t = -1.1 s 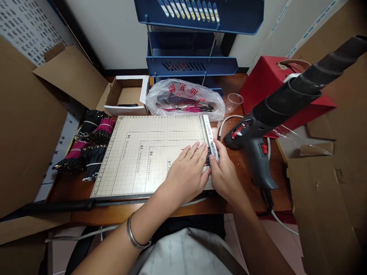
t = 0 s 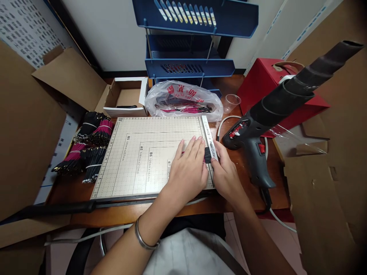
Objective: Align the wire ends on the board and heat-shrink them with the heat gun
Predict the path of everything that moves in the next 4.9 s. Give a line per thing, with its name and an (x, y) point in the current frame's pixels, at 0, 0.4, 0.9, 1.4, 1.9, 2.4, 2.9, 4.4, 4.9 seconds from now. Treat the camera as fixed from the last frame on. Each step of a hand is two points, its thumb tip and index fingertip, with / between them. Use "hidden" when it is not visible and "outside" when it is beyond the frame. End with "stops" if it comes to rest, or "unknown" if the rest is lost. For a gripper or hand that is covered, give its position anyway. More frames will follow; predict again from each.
left hand: (206, 163)/(204, 142) (204, 183)/(201, 161) (206, 182)/(201, 161) (209, 186)/(201, 161) (211, 188)/(201, 161) (214, 189)/(204, 161) (211, 189)/(204, 162) (214, 192)/(205, 161) (207, 168)/(201, 146)
right hand: (213, 158)/(212, 141) (210, 157)/(209, 143) (209, 155)/(212, 140) (209, 155)/(213, 138) (212, 152)/(213, 139) (210, 157)/(213, 138) (211, 159)/(212, 140) (215, 149)/(214, 135) (220, 156)/(219, 142)

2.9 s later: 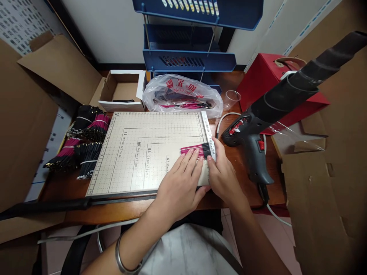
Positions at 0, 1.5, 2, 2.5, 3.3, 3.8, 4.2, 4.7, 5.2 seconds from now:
left hand: (210, 186)/(203, 159) (212, 189)/(203, 158) (206, 164)/(200, 142) (217, 168)/(209, 147) (203, 137)/(201, 141) (205, 140)/(202, 145) (205, 140)/(202, 144) (204, 142)/(203, 145) (206, 140)/(203, 139)
right hand: (210, 156)/(212, 136) (215, 146)/(213, 132) (219, 153)/(219, 139) (220, 156)/(221, 143) (278, 156)/(274, 148) (262, 154)/(268, 139) (255, 156)/(261, 140) stops

